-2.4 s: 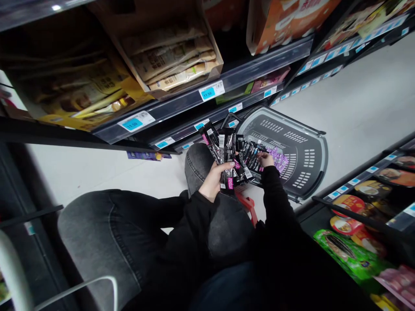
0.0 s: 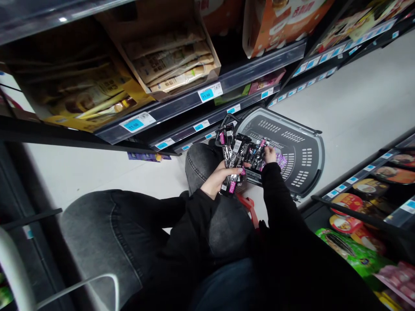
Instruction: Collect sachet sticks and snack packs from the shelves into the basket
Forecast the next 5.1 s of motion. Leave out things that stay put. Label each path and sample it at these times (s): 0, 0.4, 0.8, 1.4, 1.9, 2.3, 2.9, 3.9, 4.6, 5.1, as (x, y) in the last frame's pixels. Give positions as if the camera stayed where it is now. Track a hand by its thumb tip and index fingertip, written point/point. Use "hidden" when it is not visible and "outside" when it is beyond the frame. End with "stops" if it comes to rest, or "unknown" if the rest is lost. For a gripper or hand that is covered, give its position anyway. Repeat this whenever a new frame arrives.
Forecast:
bunch of black and pink sachet sticks: (233, 157) (234, 157) (235, 156) (230, 151) (236, 153) (227, 153) (236, 153) (236, 153) (261, 145) (248, 158)
black and pink sachet stick: hidden hidden (250, 167) (257, 159) hidden hidden hidden hidden hidden hidden
black and pink sachet stick: hidden hidden hidden hidden (248, 156) (276, 147) (258, 161) hidden hidden hidden
left hand: (243, 172)/(246, 162) (247, 173)/(245, 161) (239, 160)/(242, 157) (239, 161)/(236, 156) (249, 172)/(243, 152) (234, 155)/(233, 154) (246, 162)/(243, 156) (239, 159)/(237, 155) (236, 157)/(238, 150) (230, 155)/(233, 151)
right hand: (267, 146)/(267, 149) (259, 155)/(258, 157) (248, 162)/(248, 159) (258, 153)/(261, 150) (247, 160)/(250, 160) (277, 143)/(276, 142) (260, 156)/(260, 159) (258, 156)/(261, 160) (257, 157)/(263, 154) (261, 163)/(260, 163)

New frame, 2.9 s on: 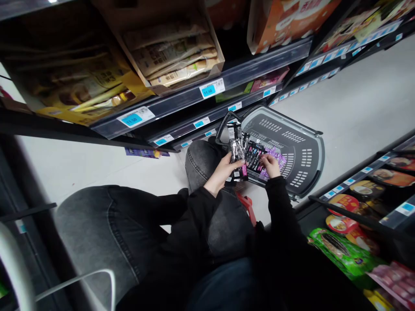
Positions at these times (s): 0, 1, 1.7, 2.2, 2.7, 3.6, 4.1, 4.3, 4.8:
bunch of black and pink sachet sticks: (237, 151) (236, 151) (262, 145) (249, 158) stops
left hand: (247, 161)/(244, 155) (240, 158)/(238, 153) (238, 155)/(239, 148) (231, 154)/(234, 150) (229, 196)/(229, 187) unknown
right hand: (261, 156)/(260, 159) (258, 155)/(261, 160) (258, 156)/(264, 153) (261, 163)/(261, 163) (303, 122)/(297, 120) outside outside unknown

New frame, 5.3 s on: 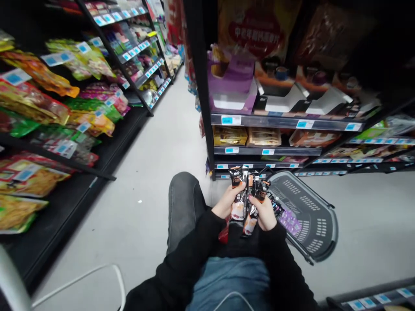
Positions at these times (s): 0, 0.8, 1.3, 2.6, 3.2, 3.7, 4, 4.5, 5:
bunch of black and orange sachet sticks: (247, 199) (237, 203) (232, 196) (235, 198) (238, 200) (231, 196) (238, 198) (239, 198) (222, 189)
left hand: (248, 184)/(250, 185) (239, 200)/(239, 194) (237, 199)/(235, 192) (239, 201)/(238, 190) (239, 194)/(239, 191) (232, 187)/(235, 190) (236, 190)/(238, 191) (236, 190)/(240, 186) (214, 180)/(225, 178)
right hand: (248, 195)/(250, 187) (240, 198)/(243, 195) (258, 192)/(254, 199) (248, 192)/(249, 190) (244, 190)/(247, 188) (255, 193)/(256, 192) (245, 192)/(245, 189) (245, 192)/(244, 188) (255, 189)/(246, 191)

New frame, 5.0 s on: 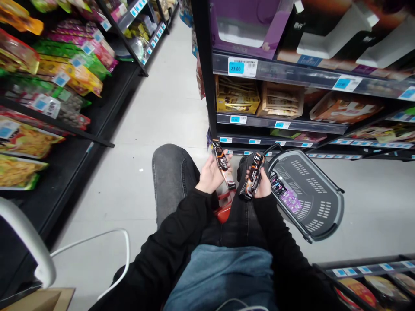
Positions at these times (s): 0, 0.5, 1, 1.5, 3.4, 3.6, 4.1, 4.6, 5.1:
bunch of black and orange sachet sticks: (223, 164) (231, 172) (233, 171) (242, 174) (262, 167) (263, 167) (265, 165) (275, 160) (246, 177)
bunch of black and orange sachet sticks: hidden hidden hidden hidden hidden hidden outside (363, 135) (282, 175)
left hand: (214, 152)/(228, 151) (238, 165)/(234, 161) (241, 172)/(237, 161) (239, 167)/(233, 156) (263, 167)/(270, 162) (265, 166)/(271, 161) (266, 165)/(271, 162) (274, 162)/(286, 155) (246, 185)/(258, 172)

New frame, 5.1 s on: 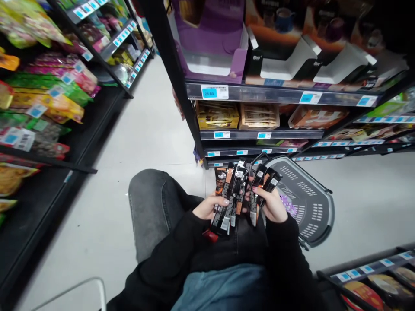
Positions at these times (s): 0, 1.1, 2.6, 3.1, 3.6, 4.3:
bunch of black and orange sachet sticks: (229, 197) (233, 196) (261, 180) stops
bunch of black and orange sachet sticks: (263, 190) (247, 186) hidden hidden hidden hidden
black and orange sachet stick: hidden hidden (272, 182) (292, 183) hidden hidden
left hand: (229, 205)/(241, 190) (235, 207)/(239, 195) (262, 184)/(264, 181) (259, 183)/(265, 181) (258, 182)/(265, 181) (260, 186)/(263, 184)
right hand: (252, 188)/(252, 181) (249, 181)/(249, 180) (274, 180)/(270, 181) (286, 186)/(287, 190) unknown

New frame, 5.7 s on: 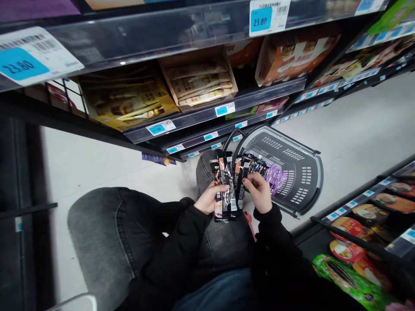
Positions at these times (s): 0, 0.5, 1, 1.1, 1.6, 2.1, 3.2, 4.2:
black and orange sachet stick: (242, 180) (262, 164) hidden hidden hidden hidden hidden hidden
black and orange sachet stick: hidden hidden (241, 181) (240, 183) (274, 169) (259, 172) hidden hidden
left hand: (230, 188)/(232, 180) (227, 187)/(231, 175) (236, 189)/(237, 180) (236, 189)/(234, 179) (231, 187)/(230, 183) (234, 189)/(233, 182) (224, 175)/(227, 178) (238, 185)/(236, 172)
right hand: (244, 179)/(246, 182) (265, 160)/(263, 164) (248, 178)/(248, 176) (238, 187)/(241, 181) (279, 169)/(281, 168) (260, 166)/(261, 168) (258, 173)/(262, 174) (235, 198)/(235, 189)

